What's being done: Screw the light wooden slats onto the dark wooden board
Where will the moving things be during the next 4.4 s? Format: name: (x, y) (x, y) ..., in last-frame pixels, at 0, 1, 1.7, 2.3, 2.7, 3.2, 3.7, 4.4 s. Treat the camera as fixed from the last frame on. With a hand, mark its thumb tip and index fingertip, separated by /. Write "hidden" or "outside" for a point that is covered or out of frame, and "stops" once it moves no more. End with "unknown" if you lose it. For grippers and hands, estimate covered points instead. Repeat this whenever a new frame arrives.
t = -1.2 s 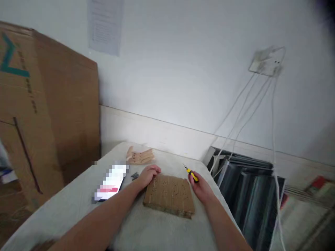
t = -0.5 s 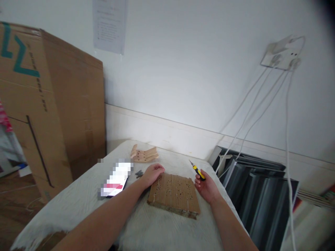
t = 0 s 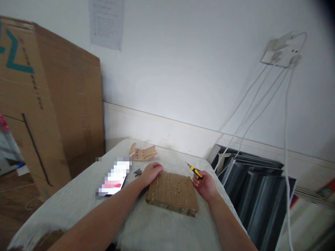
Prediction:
light wooden slat: hidden hidden (140, 159) (138, 158) (137, 159) (146, 164) (150, 166) (145, 163)
left hand: (162, 167)/(163, 171) (160, 160)/(160, 163) (157, 159)/(159, 166) (157, 164)/(155, 163) (154, 163)/(155, 165) (163, 178)/(168, 176) (159, 180)/(160, 182) (155, 183)/(158, 168)

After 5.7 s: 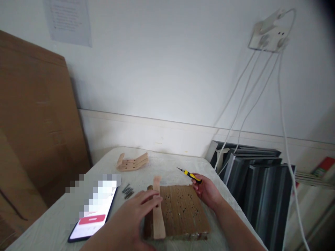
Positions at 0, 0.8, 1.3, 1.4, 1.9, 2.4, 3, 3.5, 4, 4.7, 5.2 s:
yellow and black screwdriver: (191, 175) (191, 176) (189, 176) (187, 175) (187, 175) (187, 176) (192, 169) (167, 166) (169, 192) (163, 192) (163, 195)
left hand: outside/(163, 203) (154, 244)/(160, 205) (122, 189)/(129, 186) (121, 185)/(127, 185) (128, 198)/(131, 195) (127, 190)/(131, 194) (155, 188)/(156, 191) (152, 192)/(154, 194) (154, 193)/(155, 193) (157, 191)/(159, 194) (154, 196)/(156, 194)
right hand: (195, 177)/(194, 175) (195, 178)/(194, 175) (193, 177)/(193, 176) (192, 177)/(190, 176) (191, 177)/(190, 176) (191, 176)/(190, 176) (198, 170)/(197, 169) (168, 166)/(168, 165) (159, 186)/(167, 185) (157, 185)/(162, 187) (156, 188)/(161, 187)

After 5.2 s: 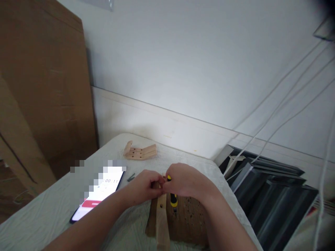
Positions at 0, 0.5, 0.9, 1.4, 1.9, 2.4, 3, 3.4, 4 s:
yellow and black screwdriver: (172, 195) (187, 190) (178, 177) (175, 179) (174, 179) (174, 179) (175, 178) (175, 177) (170, 176)
right hand: (166, 185)/(169, 185) (181, 182)/(186, 188) (178, 176)/(179, 182) (172, 179)/(177, 186) (171, 178)/(175, 185) (170, 177)/(173, 183) (173, 177)/(175, 182) (172, 173)/(174, 179) (168, 172)/(171, 173)

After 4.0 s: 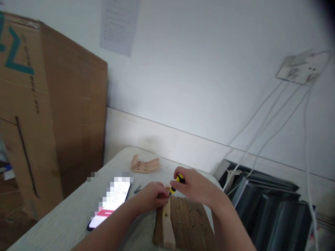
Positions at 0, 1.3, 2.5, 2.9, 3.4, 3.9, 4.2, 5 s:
left hand: (164, 202)/(163, 204) (162, 206)/(165, 203) (165, 189)/(166, 187) (173, 192)/(170, 190) (174, 194)/(169, 189) (173, 193)/(172, 190) stops
right hand: (174, 182)/(175, 183) (176, 183)/(174, 176) (172, 183)/(172, 178) (173, 184)/(171, 184) (175, 184)/(174, 182) stops

